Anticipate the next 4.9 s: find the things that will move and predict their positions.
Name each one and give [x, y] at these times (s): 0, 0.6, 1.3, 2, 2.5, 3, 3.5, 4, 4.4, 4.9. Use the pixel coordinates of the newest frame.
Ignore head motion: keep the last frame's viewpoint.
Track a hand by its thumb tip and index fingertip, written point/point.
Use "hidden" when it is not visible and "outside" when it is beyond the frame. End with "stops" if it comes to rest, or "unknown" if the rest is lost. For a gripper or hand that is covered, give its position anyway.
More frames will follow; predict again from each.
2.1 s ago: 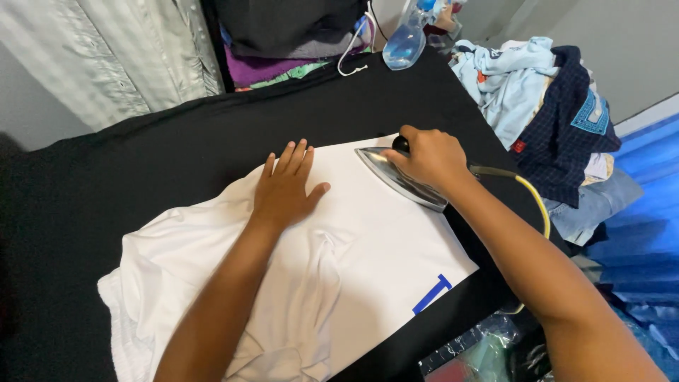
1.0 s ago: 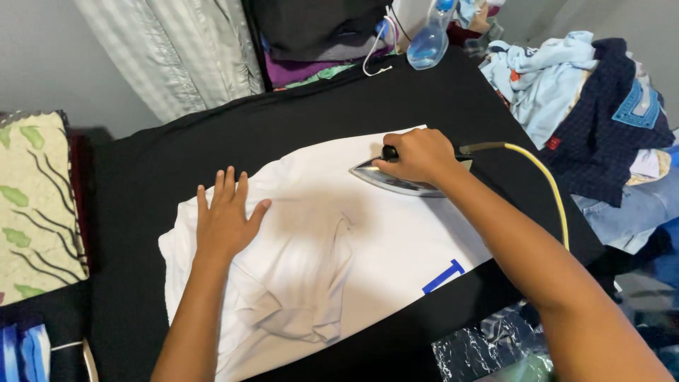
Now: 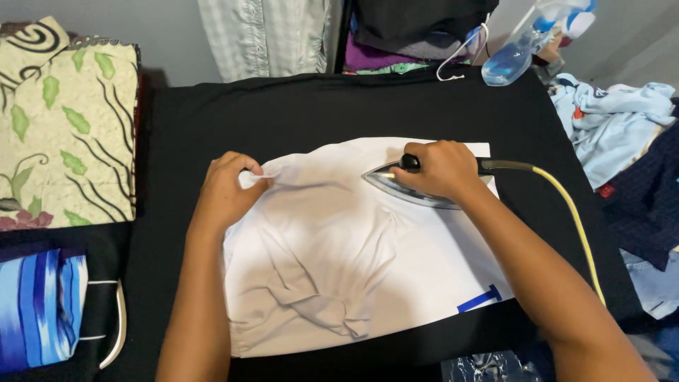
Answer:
clothes iron with yellow cord: [428, 179] [417, 176] [417, 173] [409, 166] [402, 156] [394, 153] [390, 153] [379, 170] [369, 173] [354, 168]
left hand: [272, 183]/[261, 177] [281, 224]/[266, 237] [278, 174]/[279, 173] [303, 161]/[300, 163] [297, 156]/[297, 159] [300, 146]/[293, 154] [301, 152]/[289, 161] [301, 156]/[288, 160] [281, 183]/[266, 186] [270, 175]/[259, 187]
right hand: [394, 169]/[412, 163] [388, 166]/[406, 160] [384, 164]/[402, 154] [378, 149]/[397, 142] [375, 142]/[392, 136] [364, 140]/[381, 130] [359, 140]/[374, 133] [342, 169]/[354, 160] [334, 171]/[343, 159] [316, 161]/[328, 151]

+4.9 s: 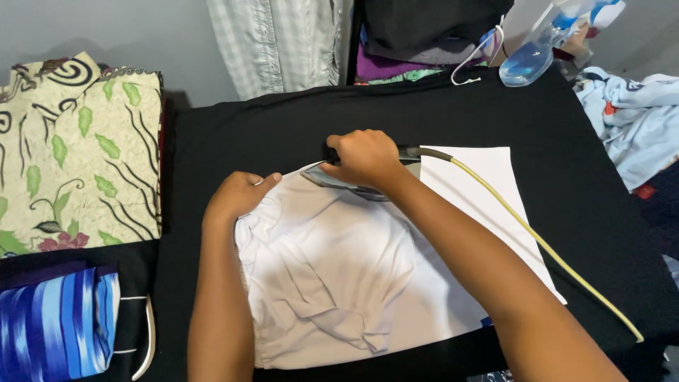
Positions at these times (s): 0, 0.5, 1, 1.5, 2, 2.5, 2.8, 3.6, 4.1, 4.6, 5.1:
clothes iron with yellow cord: [363, 173] [351, 171] [383, 168] [447, 193] [472, 192] [498, 177] [516, 187] [528, 242] [528, 256] [496, 269] [478, 270]
left hand: [280, 182]/[270, 194] [282, 179]/[274, 189] [283, 180]/[273, 190] [283, 181]/[273, 191] [327, 185]/[320, 161] [409, 186]/[389, 153] [411, 188]/[390, 153] [449, 302]/[442, 248] [400, 308]/[398, 267] [342, 259]/[349, 245] [341, 252]/[329, 209]
right hand: [324, 167]/[336, 156] [314, 163]/[325, 151] [350, 154]/[362, 142] [417, 180]/[431, 166] [442, 172]/[457, 159] [479, 146]/[500, 138] [494, 159]/[511, 151] [500, 219]/[514, 209] [492, 255]/[507, 246] [461, 271]/[469, 254] [442, 272]/[454, 255]

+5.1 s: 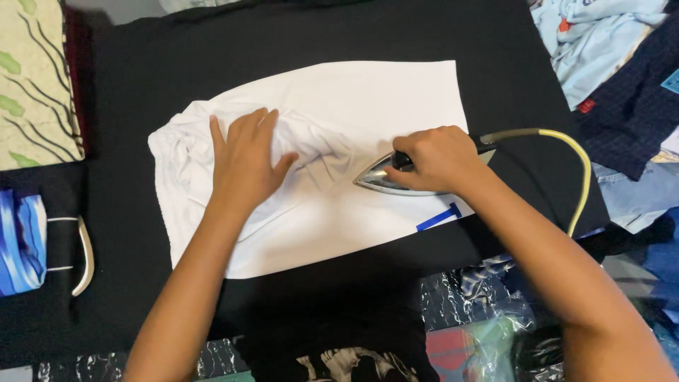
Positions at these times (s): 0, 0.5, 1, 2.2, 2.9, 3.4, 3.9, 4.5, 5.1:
clothes iron with yellow cord: [422, 170] [399, 182] [383, 185] [339, 219] [364, 217] [369, 211] [455, 167] [494, 176] [525, 197]
white shorts with blue number: [313, 168] [317, 163] [317, 166] [325, 159] stops
left hand: [288, 160]/[271, 115] [256, 188]/[249, 156] [220, 152]/[220, 133] [243, 252]/[192, 224] [240, 256]/[191, 226] [236, 251]/[199, 230] [369, 249]/[358, 204] [432, 247]/[425, 196] [455, 252]/[458, 206]
right hand: [388, 174]/[401, 159] [366, 200]/[379, 183] [349, 198]/[367, 185] [303, 253]/[316, 231] [332, 247]/[352, 236] [335, 237]/[356, 224] [418, 174]/[437, 162] [467, 166]/[491, 159] [517, 173]/[546, 169]

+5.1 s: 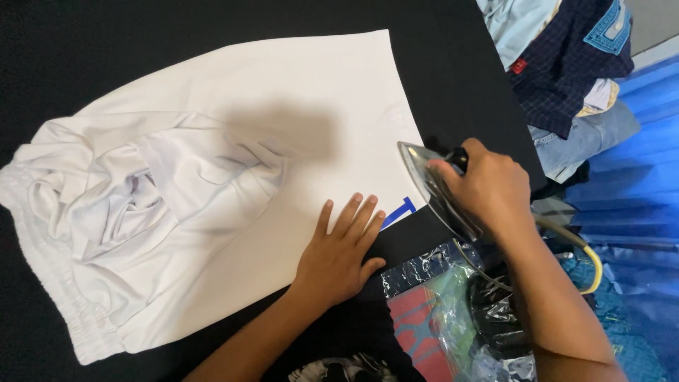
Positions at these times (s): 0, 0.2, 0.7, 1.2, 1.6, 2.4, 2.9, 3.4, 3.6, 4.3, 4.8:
clothes iron with yellow cord: [448, 191] [456, 186] [443, 163] [444, 175] [410, 171] [399, 131] [395, 86] [427, 97] [455, 117] [337, 199] [269, 256]
left hand: [387, 262]/[384, 213] [388, 264]/[384, 215] [379, 272]/[378, 220] [361, 288]/[367, 233] [350, 225]/[327, 176] [350, 232]/[318, 181] [350, 228]/[319, 176] [343, 236]/[318, 187] [336, 265]/[312, 213] [255, 343]/[213, 307] [194, 369]/[155, 351]
right hand: [436, 168]/[463, 158] [448, 161]/[471, 153] [422, 135]/[454, 132] [419, 152]/[449, 141] [391, 149]/[413, 136] [371, 113]/[391, 95] [371, 50]/[404, 52] [406, 55]/[438, 64] [432, 74]/[466, 85] [310, 223]/[331, 202] [232, 289]/[258, 265]

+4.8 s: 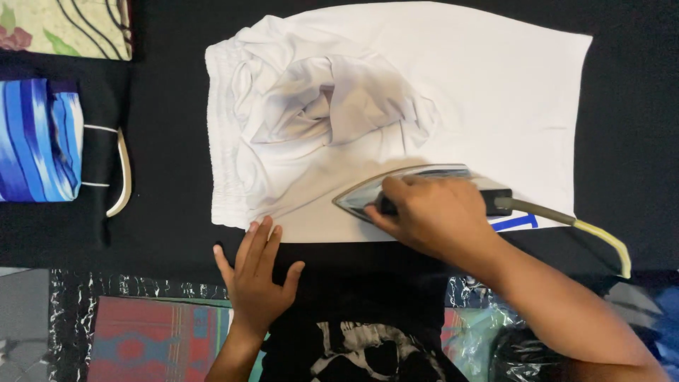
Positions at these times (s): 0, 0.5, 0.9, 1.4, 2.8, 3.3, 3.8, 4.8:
clothes iron with yellow cord: [416, 198] [396, 211] [490, 188] [533, 171] [619, 220] [531, 154] [617, 151] outside
left hand: [303, 261]/[280, 231] [284, 256]/[278, 238] [291, 247]/[288, 236] [421, 254]/[417, 197] [407, 253]/[403, 197] [399, 253]/[388, 198] [374, 261]/[367, 213] [270, 231]/[259, 190]
right hand: [371, 211]/[401, 202] [344, 238]/[363, 225] [441, 193]/[475, 191] [495, 154]/[523, 154] [612, 175]/[644, 202] [522, 113]/[559, 119] [629, 99]/[658, 119] outside

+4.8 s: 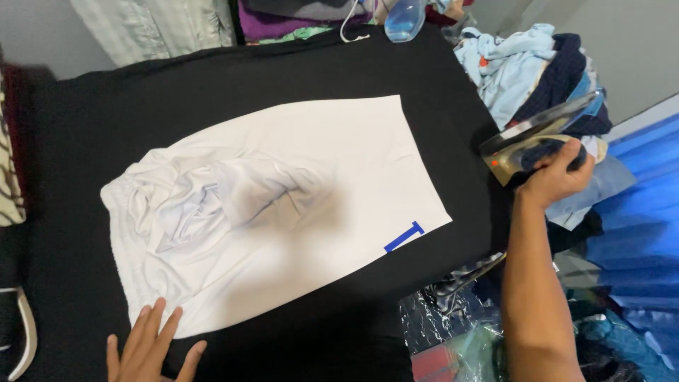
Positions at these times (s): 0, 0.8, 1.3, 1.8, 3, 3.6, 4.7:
clothes iron with yellow cord: [541, 141] [530, 156] stops
white shorts with blue number: [274, 210] [274, 210] [274, 210] [274, 210] [265, 219] [262, 215] [294, 246]
left hand: [201, 343]/[178, 308] [193, 345]/[174, 321] [214, 312]/[184, 265] [206, 280]/[190, 244] [166, 343]/[170, 331] [110, 310]/[116, 302] [70, 180]/[78, 174]
right hand: [578, 143]/[565, 153] [546, 170]/[570, 163] [451, 244]/[444, 223] [441, 236]/[434, 223] [444, 222]/[437, 218] [454, 174]/[451, 176] [442, 104]/[438, 104]

